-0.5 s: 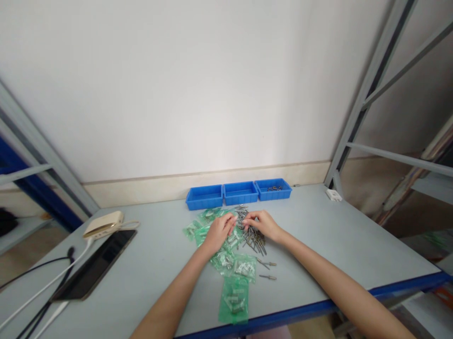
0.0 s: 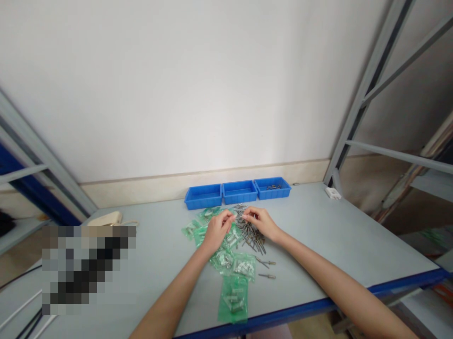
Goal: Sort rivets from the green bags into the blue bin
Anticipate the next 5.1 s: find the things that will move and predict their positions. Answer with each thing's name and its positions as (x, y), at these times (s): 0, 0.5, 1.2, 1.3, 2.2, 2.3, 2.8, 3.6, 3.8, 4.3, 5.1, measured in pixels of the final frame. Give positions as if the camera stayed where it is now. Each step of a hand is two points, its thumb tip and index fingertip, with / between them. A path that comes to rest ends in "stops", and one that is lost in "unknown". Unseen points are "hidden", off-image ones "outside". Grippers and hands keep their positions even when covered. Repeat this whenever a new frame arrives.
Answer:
small metal gauge tool: (233, 217) (232, 215) (224, 211) (222, 209) (232, 217) (232, 217) (233, 215) (222, 209) (225, 213) (227, 214) (232, 217)
metal rivet: hidden hidden hidden (246, 208) (241, 215) (240, 215) (240, 216) (262, 189) hidden hidden hidden
left hand: (236, 216)/(233, 224) (234, 214)/(230, 228) (225, 209)/(227, 224) (225, 209)/(226, 224) (236, 216)/(231, 227) (235, 215)/(233, 224) (235, 215)/(233, 224) (225, 209)/(226, 223) (227, 210)/(227, 225) (231, 213)/(231, 220) (235, 217)/(233, 221)
right hand: (242, 216)/(244, 222) (243, 216)/(245, 224) (248, 206)/(247, 205) (248, 207)/(248, 207) (241, 214)/(244, 226) (241, 215)/(243, 224) (241, 215)/(241, 221) (261, 190)/(264, 190) (250, 214)/(251, 212) (248, 210)/(249, 212) (241, 213)/(241, 219)

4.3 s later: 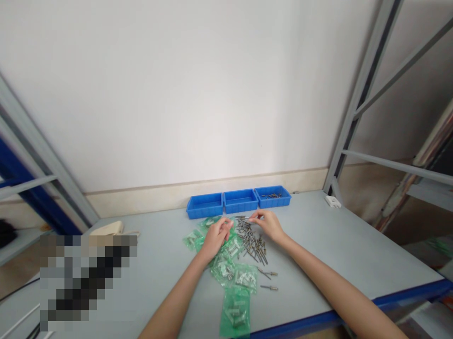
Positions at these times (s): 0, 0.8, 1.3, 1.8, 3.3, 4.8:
metal rivet: (249, 219) (242, 224) (242, 222) (260, 193) hidden hidden
right hand: (250, 219)/(250, 220) (242, 222)/(243, 228) (243, 221)/(243, 229) (260, 193)/(261, 202) (243, 223)/(244, 227) (246, 216)/(248, 230)

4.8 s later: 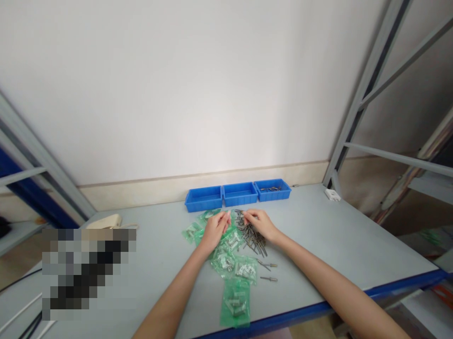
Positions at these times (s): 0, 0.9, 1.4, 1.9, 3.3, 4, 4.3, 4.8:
metal rivet: hidden (242, 212) (239, 213) (239, 212) (268, 189) hidden hidden hidden
metal rivet: hidden hidden hidden hidden hidden (246, 212) (237, 218) (240, 214)
right hand: (245, 210)/(247, 223) (243, 211)/(244, 214) (240, 214)/(240, 215) (240, 213)/(242, 222) (267, 190)/(270, 192) (246, 211)/(246, 213) (238, 216)/(238, 218) (239, 212)/(243, 224)

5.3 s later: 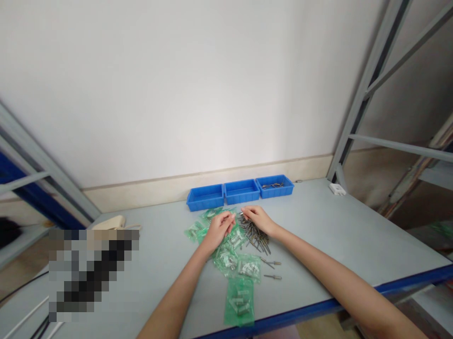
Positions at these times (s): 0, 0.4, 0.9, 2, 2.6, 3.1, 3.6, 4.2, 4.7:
small metal gauge tool: (232, 217) (231, 217) (227, 213) (234, 217) (233, 216) (232, 214) (233, 214) (226, 209) (228, 213)
left hand: (236, 215)/(233, 225) (234, 214)/(231, 228) (231, 212)/(232, 223) (236, 217)/(236, 227) (235, 215)/(232, 222) (234, 214)/(233, 221) (234, 213)/(235, 216) (227, 210)/(230, 215) (230, 211)/(232, 221)
right hand: (241, 209)/(247, 219) (243, 210)/(250, 220) (262, 195)/(263, 195) (242, 214)/(243, 217) (241, 214)/(242, 218) (241, 214)/(243, 220) (242, 211)/(242, 217) (259, 197)/(256, 197) (248, 213)/(246, 214)

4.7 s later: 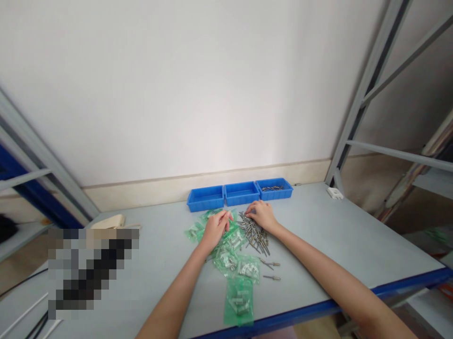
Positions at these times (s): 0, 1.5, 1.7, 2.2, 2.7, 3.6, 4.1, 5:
small metal gauge tool: (229, 214) (234, 216) (233, 215) (229, 212) (227, 212) (232, 216) (238, 221) (235, 217)
metal rivet: (246, 215) (242, 214) (242, 213) (250, 202) hidden hidden hidden hidden
metal rivet: hidden hidden hidden hidden hidden (257, 217) (245, 215) (243, 215)
left hand: (231, 212)/(233, 222) (237, 215)/(236, 222) (235, 214)/(235, 222) (232, 212)/(234, 221) (230, 211)/(233, 221) (234, 215)/(235, 224) (241, 221)/(240, 229) (237, 216)/(233, 227)
right hand: (248, 215)/(247, 215) (242, 212)/(244, 219) (242, 212)/(245, 221) (251, 201)/(254, 212) (265, 201)/(267, 205) (258, 219)/(258, 220) (244, 216)/(246, 216) (243, 214)/(247, 226)

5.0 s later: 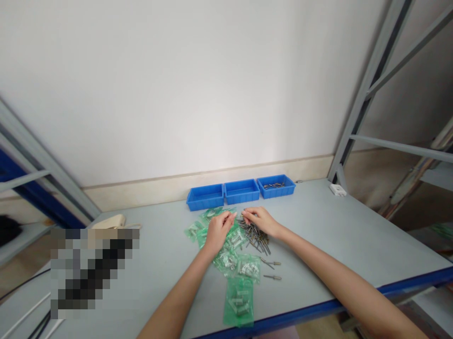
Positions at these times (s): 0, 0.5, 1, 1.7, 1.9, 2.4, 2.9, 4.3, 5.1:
metal rivet: (242, 214) (247, 208) (272, 188) hidden hidden hidden hidden hidden hidden
metal rivet: hidden hidden hidden hidden hidden (255, 218) (248, 212) (242, 213) (242, 213)
right hand: (242, 213)/(246, 225) (247, 205)/(251, 217) (273, 191)/(273, 189) (265, 205)/(263, 203) (262, 227)/(259, 223) (261, 220)/(257, 221) (249, 214)/(242, 206) (243, 212)/(245, 219) (242, 212)/(246, 223)

